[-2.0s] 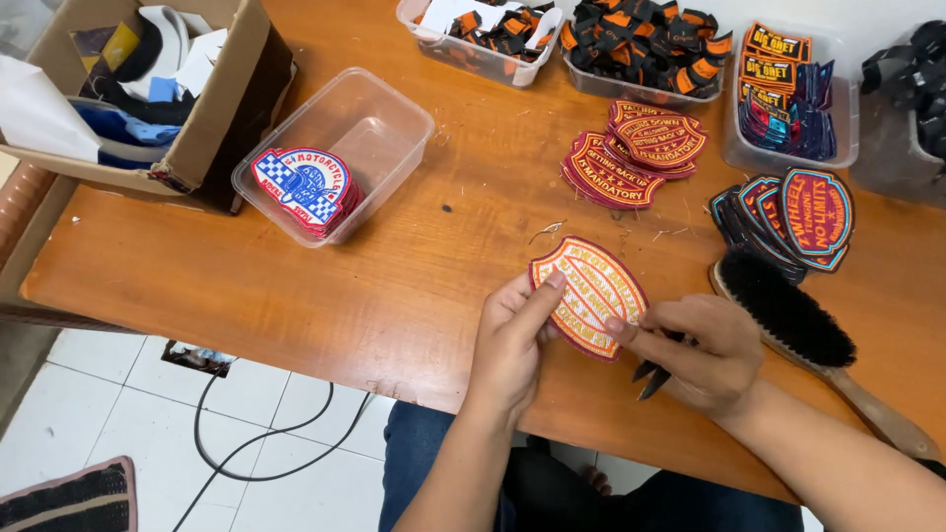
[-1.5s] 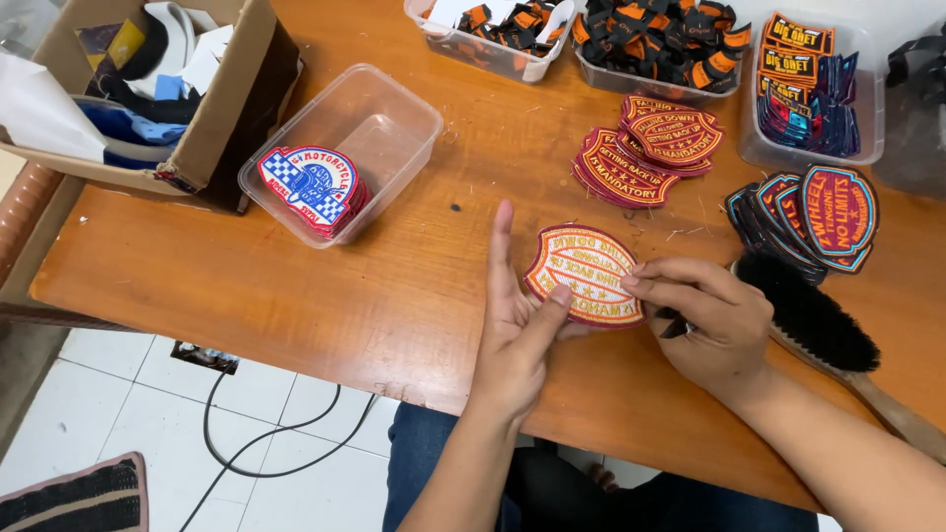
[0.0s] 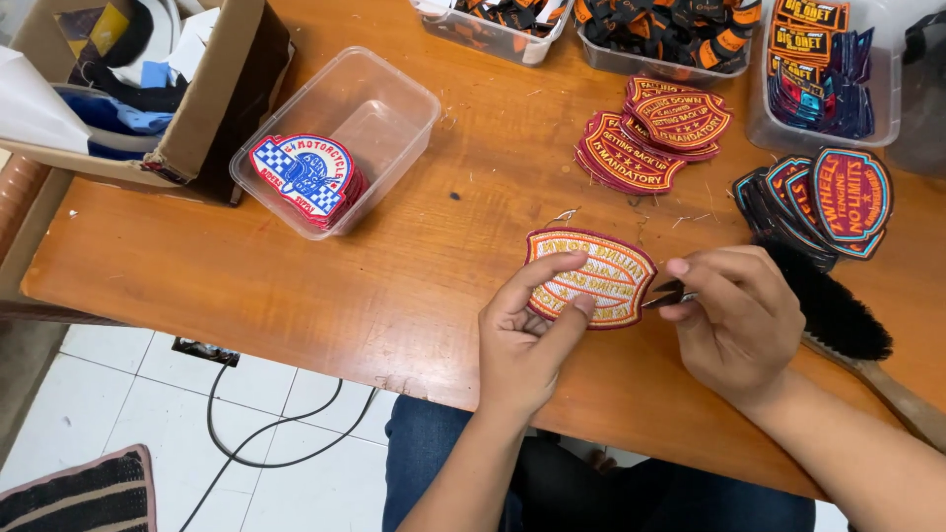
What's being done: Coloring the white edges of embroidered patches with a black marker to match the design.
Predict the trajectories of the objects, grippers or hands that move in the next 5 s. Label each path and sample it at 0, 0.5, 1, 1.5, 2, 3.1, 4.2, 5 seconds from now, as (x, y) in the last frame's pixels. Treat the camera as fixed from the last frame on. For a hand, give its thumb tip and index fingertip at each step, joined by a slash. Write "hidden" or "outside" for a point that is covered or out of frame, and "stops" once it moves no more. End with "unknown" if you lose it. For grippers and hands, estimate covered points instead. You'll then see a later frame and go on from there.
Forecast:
small black thread snips: (671, 296) (654, 295) (645, 296) (640, 294) (716, 266) (632, 304) stops
left hand: (588, 297)/(585, 262) (593, 308)/(590, 245) (598, 312)/(593, 246) (597, 313)/(592, 247) (605, 310)/(547, 219) (599, 293)/(584, 254) (587, 294)/(592, 256) (586, 295)/(590, 258)
right hand: (669, 296)/(677, 264) (644, 307)/(649, 281) (635, 304)/(639, 281) (634, 301)/(637, 284) (657, 295)/(676, 240) (618, 304)/(611, 275) (622, 298)/(619, 277) (623, 300)/(620, 279)

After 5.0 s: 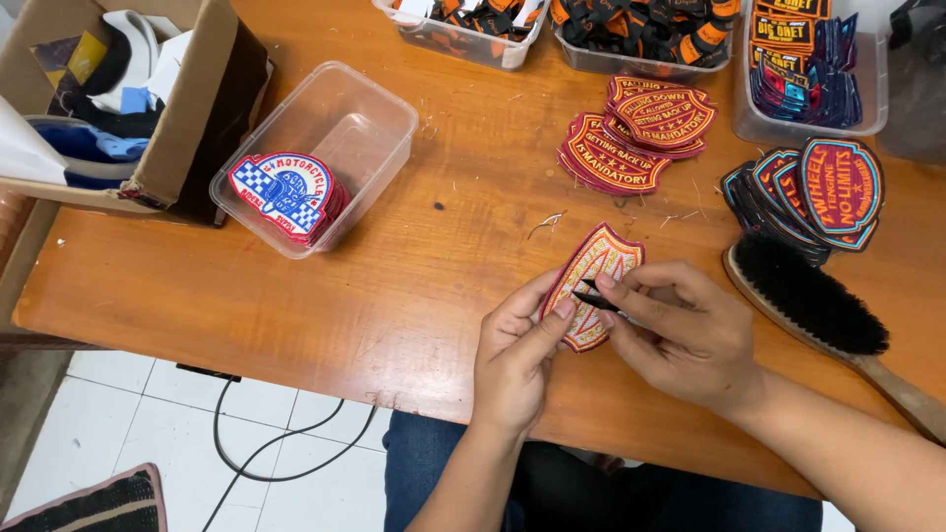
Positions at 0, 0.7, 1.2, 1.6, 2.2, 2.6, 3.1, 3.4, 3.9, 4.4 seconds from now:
maroon and yellow embroidered patch with white backing: (591, 287) (593, 285) (591, 286) (593, 284) (594, 287) (589, 284) (592, 286) (594, 286) (586, 306) (602, 305)
small black thread snips: (610, 303) (612, 302) (609, 294) (607, 295) (603, 296) (599, 295) (598, 295) (603, 299) (689, 273) (680, 286)
left hand: (570, 299)/(573, 261) (573, 299)/(579, 260) (568, 295)/(576, 259) (569, 298)/(578, 262) (570, 297)/(580, 260) (566, 297)/(576, 260) (565, 300)/(576, 259) (566, 298)/(573, 260) (567, 295)/(563, 276) (602, 301)/(599, 283)
right hand: (607, 303)/(601, 283) (606, 302)/(601, 280) (610, 299)/(608, 277) (609, 308)/(604, 287) (612, 306)/(600, 289) (599, 302)/(592, 281) (608, 305)/(599, 290) (613, 308)/(602, 292) (652, 291)/(660, 243) (651, 261)/(640, 279)

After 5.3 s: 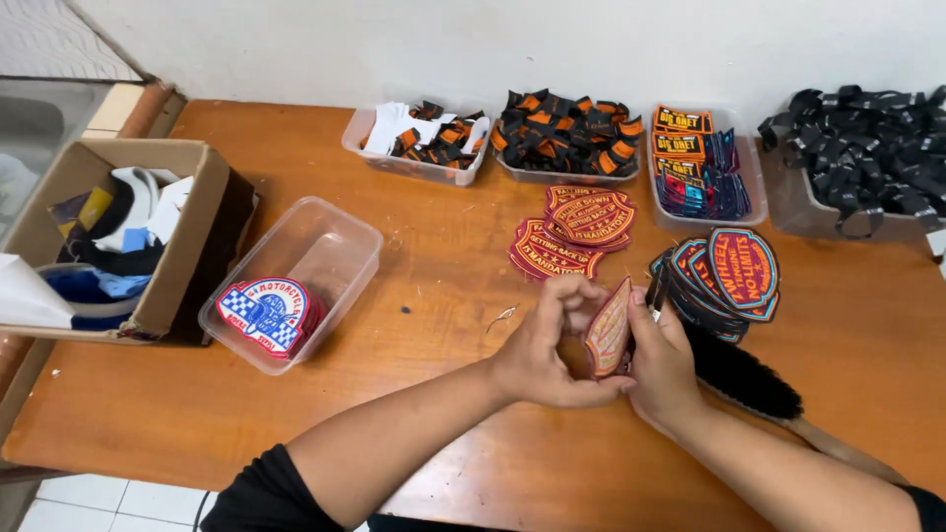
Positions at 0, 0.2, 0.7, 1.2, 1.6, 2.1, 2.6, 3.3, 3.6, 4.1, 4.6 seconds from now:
maroon and yellow embroidered patch with white backing: (608, 328) (608, 326) (613, 317) (603, 289) (614, 306) (610, 304) (589, 286) (580, 274) (580, 288) stops
small black thread snips: (658, 293) (664, 289) (673, 301) (664, 302) (690, 303) (690, 308) (660, 283) (635, 283) (624, 283) (613, 300) (618, 294)
left hand: (626, 390)/(592, 296) (633, 373)/(616, 299) (629, 365)/(613, 282) (614, 329)/(585, 246) (603, 327)/(601, 254) (573, 288)/(602, 292) (588, 297)/(587, 268) (531, 267)/(552, 248) (556, 277)/(583, 259) (539, 280)/(564, 267) (545, 291)/(565, 277)
right hand: (632, 291)/(619, 297) (636, 284)/(620, 290) (653, 290)/(634, 296) (645, 302)/(669, 259) (628, 301)/(675, 257) (657, 282)/(658, 286) (617, 269)/(628, 265) (647, 290)/(619, 272) (626, 287)/(613, 284) (594, 296)/(603, 274) (604, 289)/(611, 267)

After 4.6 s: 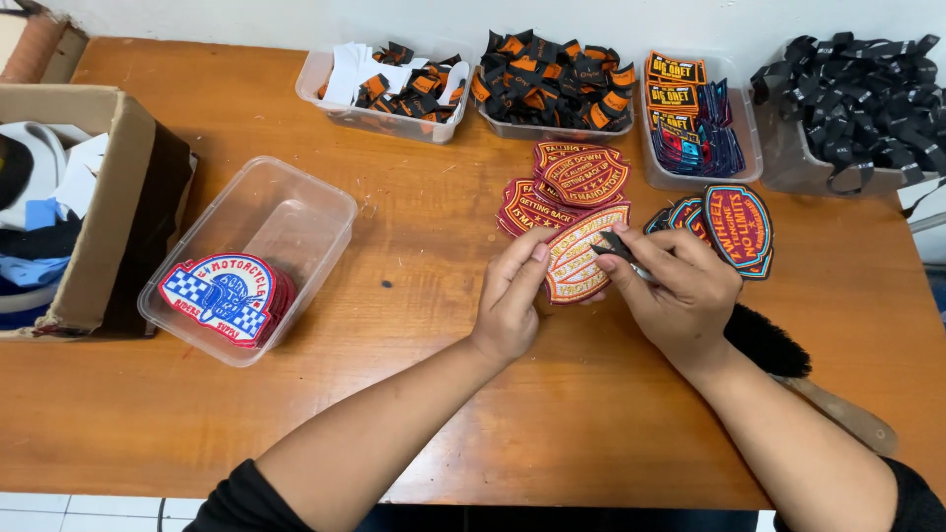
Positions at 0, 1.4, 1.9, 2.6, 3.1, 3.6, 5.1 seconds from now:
maroon and yellow embroidered patch with white backing: (585, 254) (592, 251) (594, 249) (579, 216) (583, 207) (585, 206) (554, 210)
left hand: (546, 255)/(566, 238) (553, 259)/(575, 240) (560, 258)/(587, 237) (547, 245)/(546, 194) (561, 251)/(546, 181) (564, 253)/(553, 186) (588, 259)/(611, 248)
right hand: (608, 250)/(618, 227) (603, 255)/(610, 233) (601, 253)/(609, 229) (591, 265)/(607, 249) (595, 259)/(603, 247) (593, 260)/(601, 248) (606, 249)/(619, 236)

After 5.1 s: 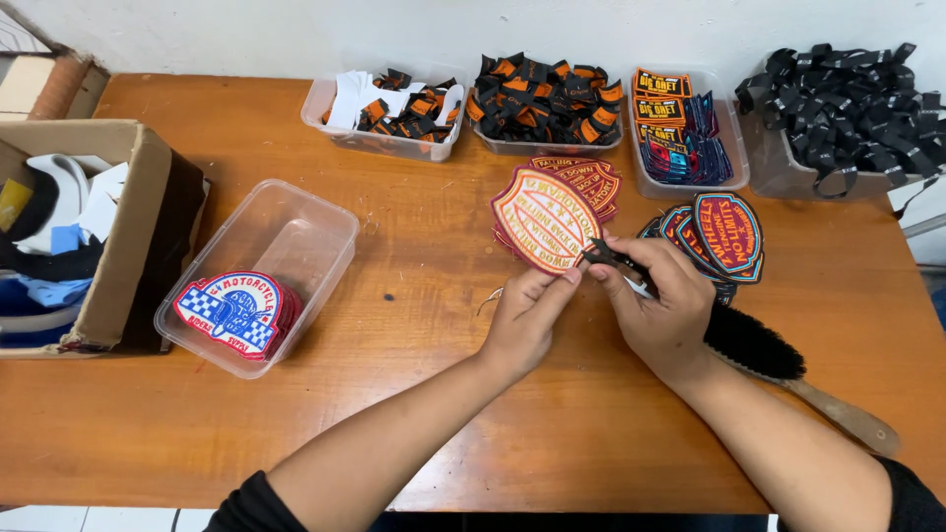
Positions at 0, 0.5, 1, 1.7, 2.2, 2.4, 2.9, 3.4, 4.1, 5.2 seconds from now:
maroon and yellow embroidered patch with white backing: (545, 222) (535, 239) (533, 249) (532, 248) (532, 249) (532, 249) (534, 252) (534, 251) (529, 250) (527, 245)
small black thread snips: (618, 263) (616, 270) (613, 274) (611, 274) (613, 273) (613, 273) (614, 272) (611, 273) (604, 277) (597, 276)
left hand: (579, 268)/(602, 257) (583, 274)/(587, 251) (588, 266)/(596, 238) (585, 270)/(597, 244) (588, 271)/(598, 242) (586, 271)/(598, 242) (581, 273)/(591, 249) (581, 274)/(592, 249) (556, 269)/(572, 248) (557, 260)/(590, 244)
right hand: (596, 257)/(608, 246) (588, 264)/(601, 251) (586, 265)/(597, 259) (585, 267)/(598, 264) (587, 264)/(602, 260) (587, 265)/(601, 261) (590, 264)/(604, 255) (589, 267)/(604, 255) (583, 274)/(595, 269) (583, 272)/(590, 281)

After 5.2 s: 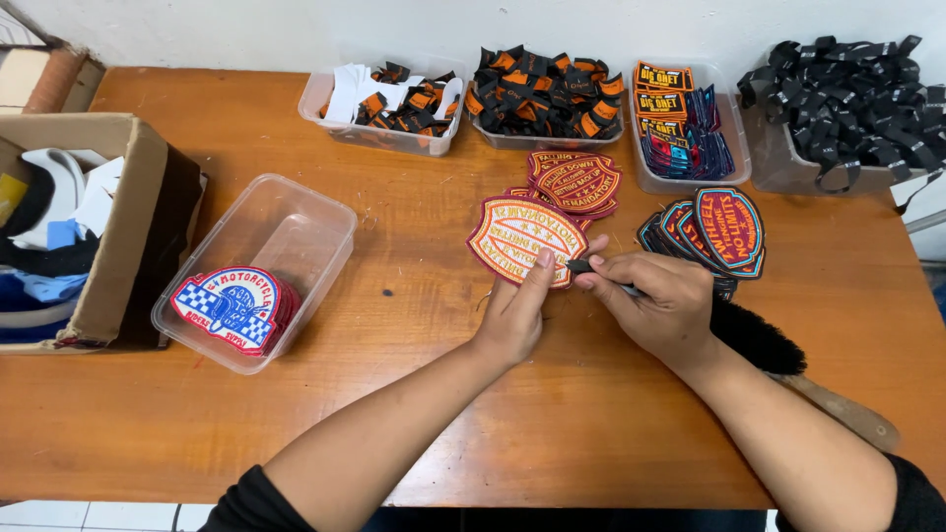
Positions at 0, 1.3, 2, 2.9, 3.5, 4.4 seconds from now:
maroon and yellow embroidered patch with white backing: (528, 241) (552, 254) (547, 252) (557, 257) (559, 257) (542, 288)
small black thread snips: (599, 272) (638, 281) (650, 265) (649, 273) (648, 287) (632, 328)
left hand: (558, 256)/(591, 240) (562, 265)/(595, 304) (559, 264)/(592, 303) (584, 277)/(595, 302) (587, 290)/(596, 301) (572, 266)/(578, 236)
right hand: (585, 268)/(591, 277) (569, 271)/(590, 274) (626, 248)/(615, 258) (621, 251)/(611, 264) (594, 264)/(607, 237) (587, 292)/(590, 300)

